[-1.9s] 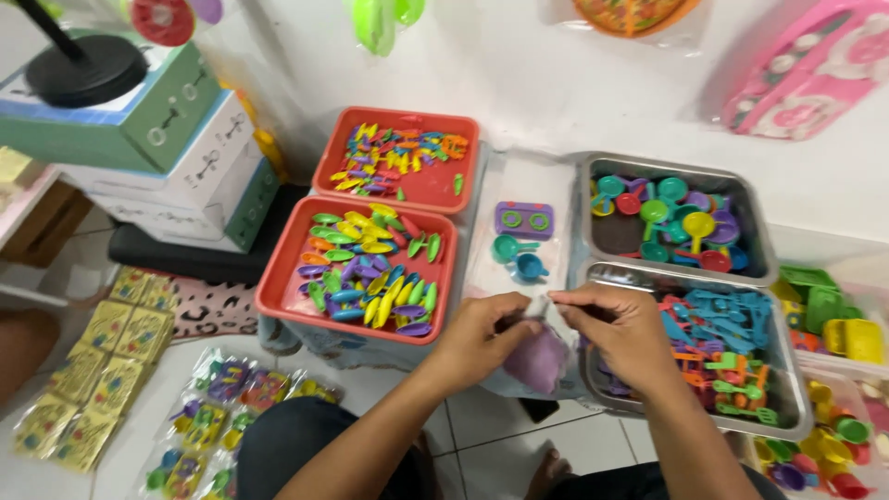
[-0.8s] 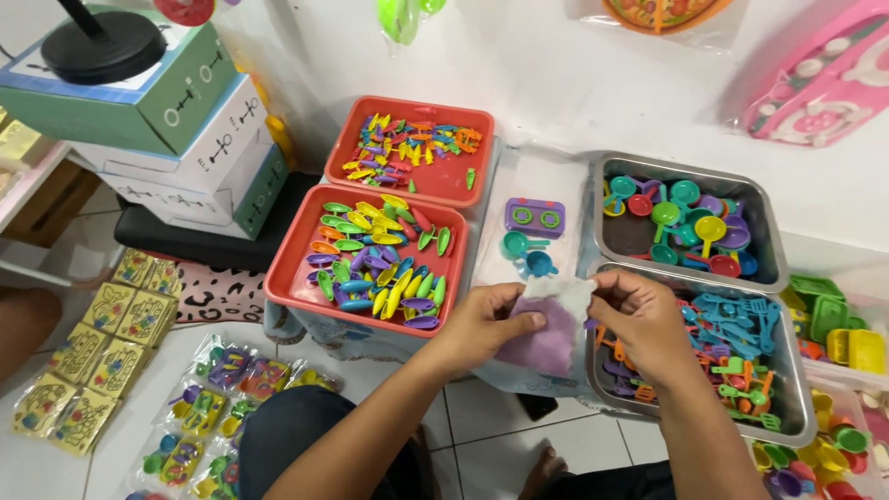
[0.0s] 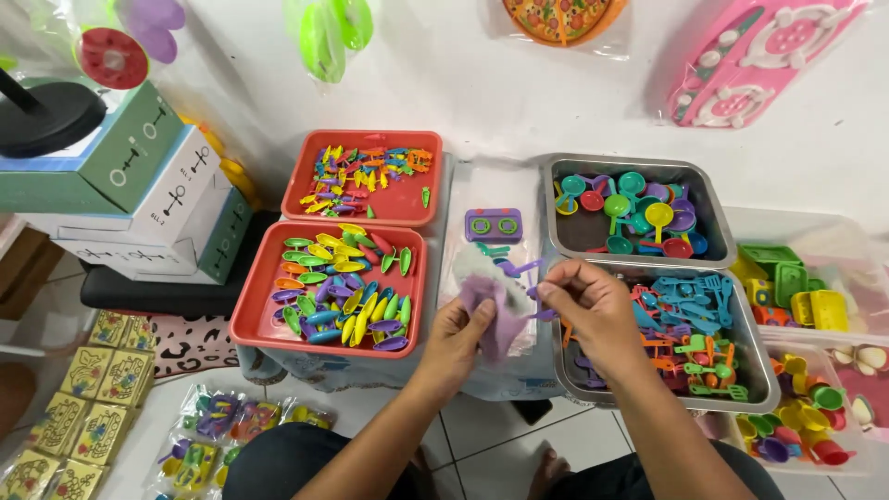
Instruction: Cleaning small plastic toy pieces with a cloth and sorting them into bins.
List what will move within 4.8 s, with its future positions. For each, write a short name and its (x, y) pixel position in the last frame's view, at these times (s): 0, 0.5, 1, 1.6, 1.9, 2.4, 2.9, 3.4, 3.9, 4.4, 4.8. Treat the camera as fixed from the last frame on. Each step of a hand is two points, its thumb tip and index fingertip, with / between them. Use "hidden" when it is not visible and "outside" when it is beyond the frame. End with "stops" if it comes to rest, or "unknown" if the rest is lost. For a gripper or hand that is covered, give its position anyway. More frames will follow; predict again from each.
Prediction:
purple cleaning cloth: (495, 300) (505, 329) (487, 304) (481, 305) (493, 317) (498, 321) (463, 271) (492, 303) (496, 307) (497, 312) (506, 320)
purple toy utensil set: (529, 283) (525, 296) (543, 267) (513, 270) (518, 271) (521, 271) (543, 258) (524, 263) (519, 271) (511, 264) (519, 260)
left hand: (488, 303)/(490, 318) (506, 336)/(515, 332) (483, 295)/(491, 295) (491, 296)/(484, 278) (431, 282)/(481, 261) (495, 327)/(513, 296) (487, 294)/(488, 331) (493, 312)/(496, 290) (476, 295)/(491, 290) (488, 307)/(497, 288) (489, 305)/(498, 302)
right hand: (540, 287)/(544, 285) (540, 299)/(544, 291) (563, 279)/(566, 277) (508, 306)/(516, 292) (512, 315)/(517, 305) (520, 312)/(509, 302) (530, 295)/(527, 288) (520, 308)/(512, 294) (520, 326)/(508, 304) (521, 309)/(513, 290) (536, 296)/(531, 287)

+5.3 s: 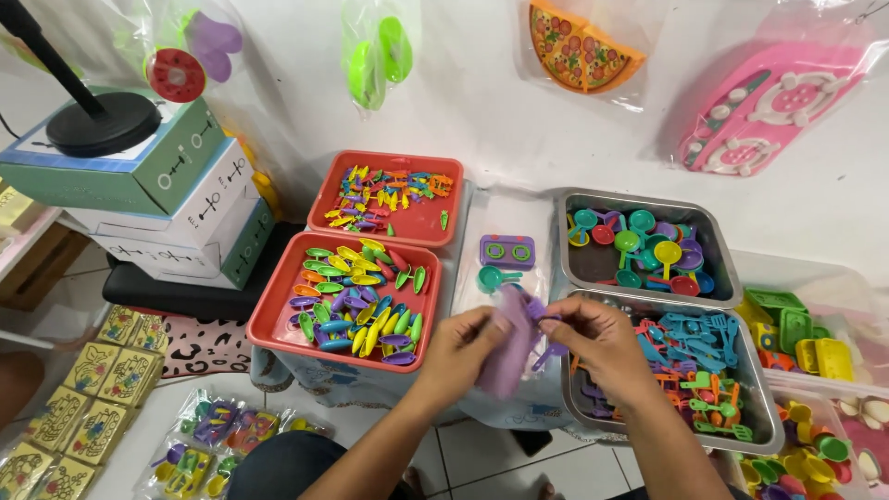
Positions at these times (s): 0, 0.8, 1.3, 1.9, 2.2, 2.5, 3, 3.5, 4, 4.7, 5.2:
purple cleaning cloth: (508, 343) (523, 360) (478, 312) (519, 339) (517, 346) (521, 364) (532, 373) (533, 379) (516, 367) (510, 413) (527, 398)
purple toy utensil set: (543, 326) (554, 329) (562, 321) (498, 283) stops
left hand: (507, 326)/(517, 328) (522, 345)/(515, 358) (476, 306)/(489, 298) (502, 337)/(505, 322) (502, 336)/(504, 304) (504, 348)/(507, 322) (502, 373)/(516, 369) (487, 380)/(507, 369) (511, 346)/(502, 342) (513, 381)/(513, 373) (533, 391)/(497, 396)
right hand: (544, 326)/(542, 313) (558, 328)/(556, 315) (558, 314)/(554, 307) (527, 349)/(532, 344) (559, 321)/(528, 318) (526, 355)/(520, 340) (537, 362)/(541, 346) (554, 350)/(563, 341) (546, 334)/(548, 333) (535, 385)/(519, 354) (558, 357)/(561, 352)

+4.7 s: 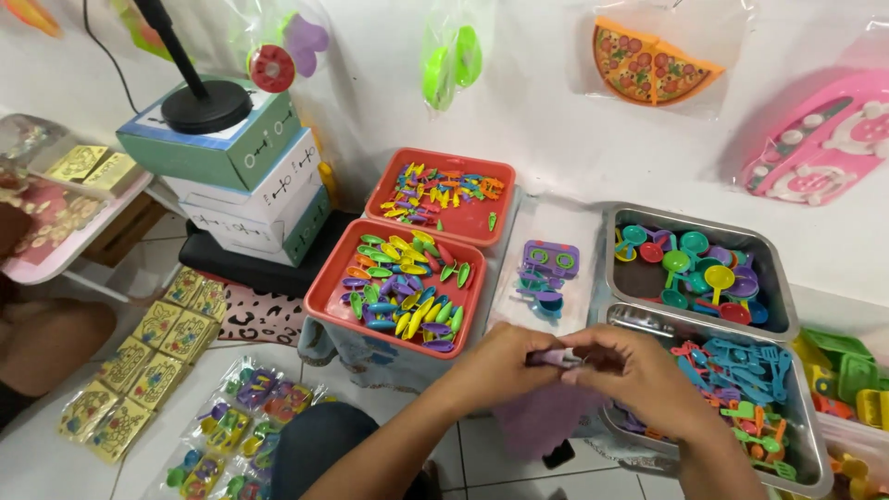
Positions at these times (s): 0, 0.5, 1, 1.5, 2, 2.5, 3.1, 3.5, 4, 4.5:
purple cleaning cloth: (545, 406) (563, 394) (651, 328) (675, 312) (666, 289) (594, 338) (584, 337) (583, 340) (596, 351) (579, 336)
small orange toy carrot piece: hidden hidden hidden hidden (564, 294) (572, 320) (573, 318) (566, 320) (573, 328) (562, 305)
left hand: (552, 374)/(552, 367) (571, 387)/(534, 387) (529, 270)/(535, 263) (444, 188)/(440, 188) (554, 311)/(560, 300) (569, 336)/(575, 322) (563, 339)/(575, 313) (565, 337)/(570, 312) (581, 345)/(578, 323) (558, 323)/(554, 308)
right hand: (573, 383)/(559, 351) (599, 360)/(603, 355) (687, 319)/(676, 315) (716, 297)/(692, 288) (671, 295)/(672, 296) (599, 338)/(590, 314) (596, 327)/(588, 316) (585, 339)/(583, 317) (597, 309)/(597, 333) (588, 328)/(583, 308)

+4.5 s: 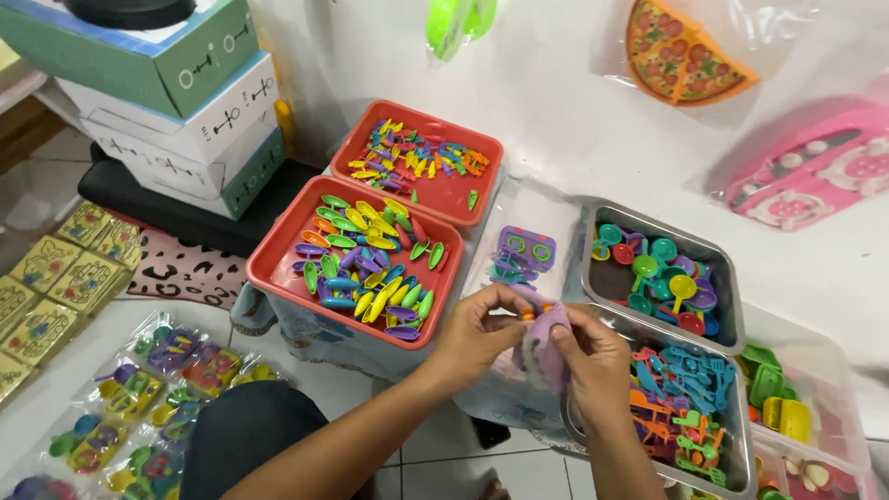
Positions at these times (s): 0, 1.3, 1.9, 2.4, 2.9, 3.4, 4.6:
purple cleaning cloth: (543, 343) (549, 348) (591, 323) (681, 302) (670, 309) (665, 318) (652, 304)
small orange toy carrot piece: (535, 312) (565, 319) (545, 297) (524, 305) (506, 299) (488, 292) (488, 292)
left hand: (527, 331)/(524, 315) (532, 330)/(545, 329) (528, 318)/(534, 303) (522, 303)/(519, 310) (503, 286)/(513, 272) (477, 242)/(498, 240) (451, 240)/(441, 239)
right hand: (554, 335)/(552, 313) (547, 335)/(555, 321) (643, 313)/(613, 300) (722, 313)/(711, 294) (706, 308)/(695, 294) (698, 315)/(690, 305) (693, 308)/(679, 295)

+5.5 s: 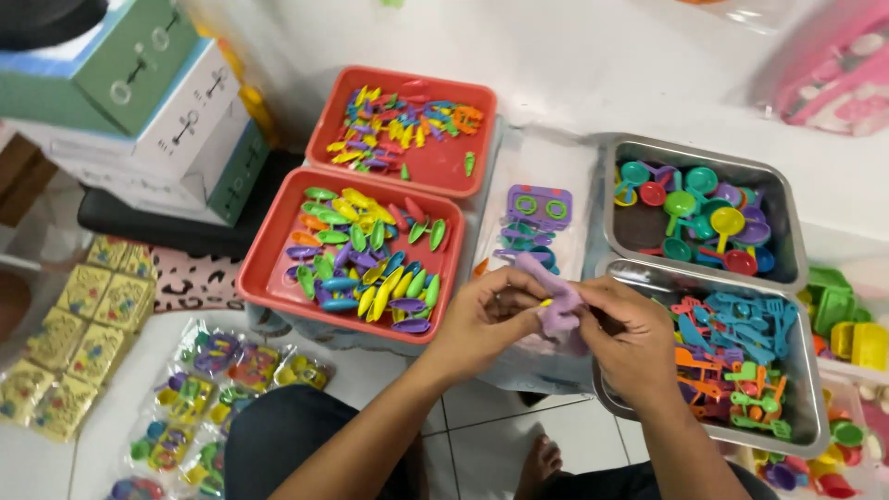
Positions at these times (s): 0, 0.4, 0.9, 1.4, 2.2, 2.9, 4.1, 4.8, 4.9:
purple cleaning cloth: (553, 300) (551, 307) (553, 310) (559, 312) (552, 312) (577, 322) (595, 311) (744, 262) (735, 259)
yellow toy corn piece: (546, 303) (542, 305) (538, 292) (532, 291) (531, 281) (563, 296) (564, 277) (528, 232) (526, 233)
left hand: (550, 319)/(546, 292) (544, 316)/(546, 299) (537, 306)/(530, 287) (543, 307)/(535, 281) (525, 301)/(518, 285) (542, 326)/(548, 311) (560, 306)/(555, 286) (510, 233)/(511, 219) (513, 229)/(511, 202)
right hand: (572, 311)/(564, 294) (571, 307)/(559, 297) (562, 296)/(557, 292) (563, 304)/(550, 305) (559, 311)/(544, 287) (576, 322)/(592, 303) (602, 306)/(594, 293) (801, 258)/(802, 254) (804, 262)/(802, 258)

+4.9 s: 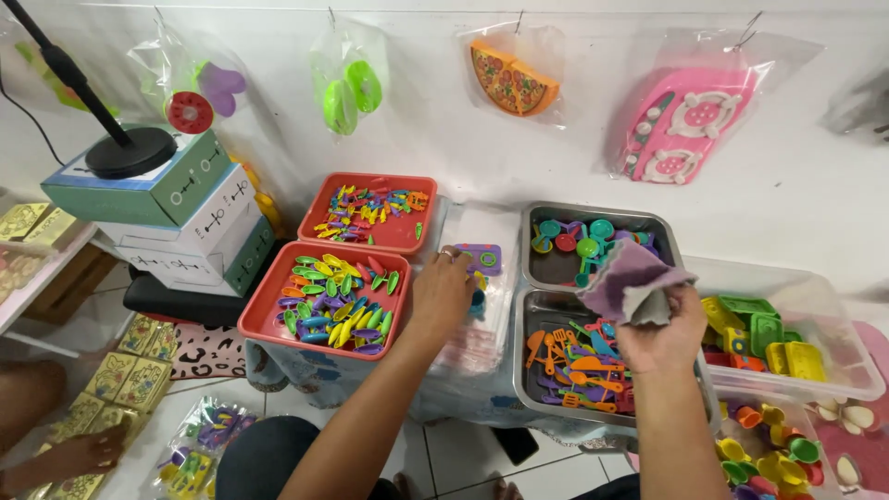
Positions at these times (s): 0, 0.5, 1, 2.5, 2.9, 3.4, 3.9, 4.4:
purple cleaning cloth: (633, 283) (547, 312) (571, 252) (489, 233) stops
clear plastic bag: (478, 289) (478, 289) (478, 289) (471, 306) (466, 313) (462, 322) (469, 326) (473, 323)
left hand: (473, 280)/(469, 260) (533, 303)/(517, 265) (479, 387)/(484, 351) (495, 388)/(476, 346) (469, 369)/(472, 357) (429, 319)/(434, 308) (446, 317)/(448, 321) (446, 320)/(447, 326)
right hand: (670, 277)/(670, 274) (546, 312)/(557, 302) (577, 246)/(591, 242) (466, 301)/(470, 287) (473, 325)/(479, 319) (474, 325)/(477, 322) (473, 317)/(478, 320) (483, 310)/(484, 298)

